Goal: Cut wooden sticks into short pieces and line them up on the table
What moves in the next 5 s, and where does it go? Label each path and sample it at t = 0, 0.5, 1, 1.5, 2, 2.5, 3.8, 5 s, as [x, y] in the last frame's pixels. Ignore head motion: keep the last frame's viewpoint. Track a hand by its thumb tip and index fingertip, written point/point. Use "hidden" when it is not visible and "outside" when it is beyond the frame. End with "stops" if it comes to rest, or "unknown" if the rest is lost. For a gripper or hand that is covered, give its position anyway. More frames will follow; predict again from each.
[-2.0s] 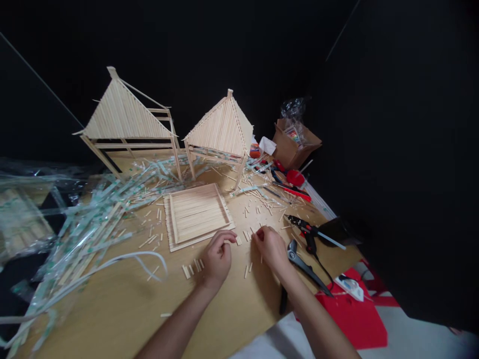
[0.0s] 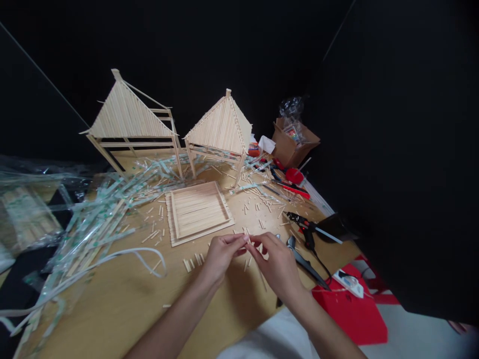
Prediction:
black cutting pliers: [298, 259] [298, 259] [298, 259] [293, 258] [302, 281] [292, 293] [303, 297] [301, 307]
long wooden stick: [258, 267] [264, 264] [293, 266] [268, 226] [294, 245] [314, 289] [305, 269] [297, 272]
left hand: [249, 237]/[251, 236] [251, 238]/[254, 235] [260, 260]/[267, 258] [262, 250]/[265, 253] [272, 271]/[274, 278] [272, 292]/[277, 306] [288, 309]/[288, 313] [296, 304]/[294, 311]
right hand: [253, 245]/[251, 244] [254, 248]/[253, 255] [277, 247]/[273, 264] [293, 283]/[308, 258] [315, 294]/[300, 267] [302, 282]/[290, 260] [307, 305]/[298, 296] [296, 321]/[297, 329]

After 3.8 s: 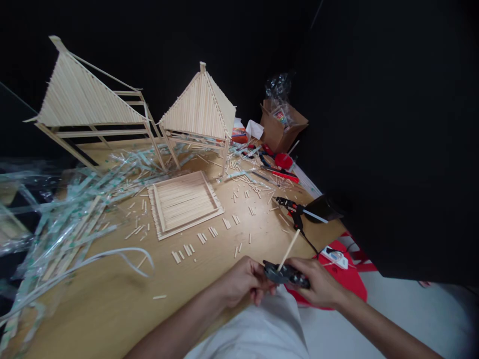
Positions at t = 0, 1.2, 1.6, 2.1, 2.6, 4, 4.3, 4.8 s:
black cutting pliers: [287, 276] [288, 285] [283, 277] [289, 254] [248, 273] [239, 273] stops
long wooden stick: [288, 250] [283, 255] [259, 230] stops
left hand: [274, 288]/[274, 292] [282, 283]/[281, 288] [279, 274]/[278, 282] [245, 235]/[250, 234] [239, 230]/[241, 229] [256, 240]/[260, 257] [260, 248]/[263, 265] [260, 258]/[260, 267]
right hand: [293, 282]/[285, 275] [285, 297]/[286, 303] [281, 289]/[285, 299] [284, 266]/[281, 263] [256, 300]/[250, 257] [244, 211]/[246, 213] [239, 211]/[241, 211] [247, 218]/[241, 212]

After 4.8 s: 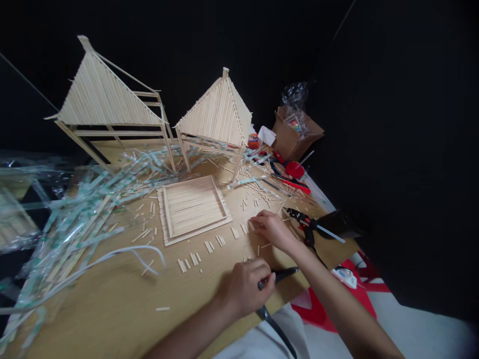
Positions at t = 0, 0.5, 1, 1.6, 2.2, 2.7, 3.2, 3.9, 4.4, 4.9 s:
black cutting pliers: [263, 311] [263, 311] [263, 311] [263, 311] [261, 298] [308, 288] [301, 289] [304, 303] [305, 335] [329, 325]
short wooden stick piece: hidden hidden hidden hidden [258, 244] [262, 256] hidden hidden hidden [285, 291]
left hand: [272, 276]/[272, 286] [273, 281]/[271, 289] [272, 280]/[270, 290] [258, 251]/[261, 254] [258, 243]/[259, 240] [260, 251]/[264, 258] [266, 276]/[273, 291] [289, 297]/[289, 310] [293, 326]/[291, 338] [290, 291]/[287, 292]
right hand: [257, 229]/[250, 221] [255, 229]/[249, 226] [254, 231]/[250, 225] [259, 232]/[254, 225] [274, 337]/[269, 268] [310, 298]/[302, 276] [304, 287]/[301, 267] [311, 314]/[305, 302] [302, 347]/[302, 348] [314, 331]/[315, 318]

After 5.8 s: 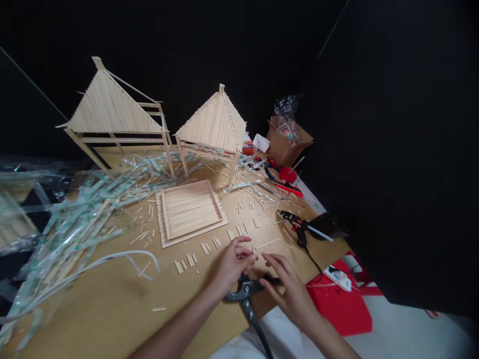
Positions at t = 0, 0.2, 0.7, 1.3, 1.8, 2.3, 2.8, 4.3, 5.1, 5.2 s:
short wooden stick piece: [254, 256] [256, 258] [253, 233] [247, 228] stops
short wooden stick piece: hidden hidden hidden hidden hidden hidden hidden [251, 205] [250, 223] [249, 223]
left hand: [257, 256]/[251, 242] [259, 257]/[251, 243] [251, 249]/[249, 241] [257, 263]/[255, 252] [257, 266]/[257, 256] [257, 265]/[257, 257] [257, 265]/[257, 257] [259, 278]/[265, 273] stops
right hand: [266, 281]/[262, 257] [261, 267]/[255, 255] [256, 240]/[251, 234] [249, 231]/[246, 225] [248, 231]/[244, 225] [247, 236]/[243, 222] [246, 236]/[241, 223] [251, 209]/[251, 203] [254, 229]/[249, 222] [253, 230]/[248, 223]

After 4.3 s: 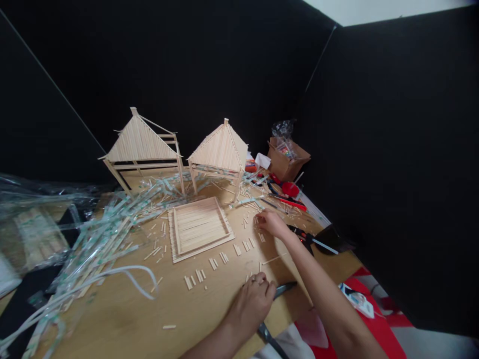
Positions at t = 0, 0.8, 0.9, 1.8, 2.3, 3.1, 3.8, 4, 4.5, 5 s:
black cutting pliers: [264, 328] [264, 328] [264, 328] [264, 328] [264, 328] [264, 328] [260, 311] [264, 312] [289, 290] [283, 287]
short wooden stick piece: [256, 219] [256, 237] [256, 238] [255, 241] [255, 241] [260, 241] [262, 262] [263, 262] [266, 269] [269, 272]
left hand: [268, 295]/[273, 289] [268, 293]/[275, 288] [268, 293]/[274, 288] [268, 294]/[275, 287] [268, 294]/[274, 287] [267, 280]/[272, 280] [262, 260]/[259, 256] [262, 259]/[260, 252] [265, 266]/[265, 268] [278, 282]/[274, 280]
right hand: [256, 223]/[256, 218] [260, 243]/[255, 236] [259, 244]/[254, 237] [258, 246]/[253, 239] [259, 246]/[254, 238] [263, 245]/[260, 240] outside/[269, 287] [291, 349]/[273, 293] [297, 306]/[300, 281] [294, 294]/[297, 274]

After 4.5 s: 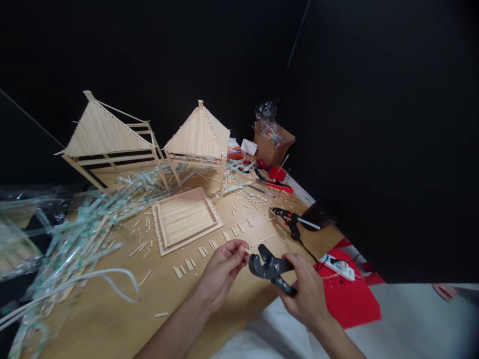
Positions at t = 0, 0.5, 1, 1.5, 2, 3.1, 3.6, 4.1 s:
black cutting pliers: [272, 267] [266, 265] [266, 266] [268, 268] [269, 270] [304, 321] hidden hidden
short wooden stick piece: [249, 251] [250, 254] [252, 256] [255, 261] [256, 263] hidden hidden [272, 277]
left hand: [247, 248]/[248, 250] [258, 262]/[255, 260] [258, 262]/[255, 260] [259, 264]/[257, 264] [262, 267]/[259, 266] [292, 307]/[288, 316] [299, 319]/[291, 325] [274, 273]/[272, 276]
right hand: [281, 281]/[283, 258] [277, 270]/[279, 252] [279, 270]/[281, 251] [280, 270]/[283, 252] [282, 270]/[284, 253] [308, 332]/[303, 319] unknown

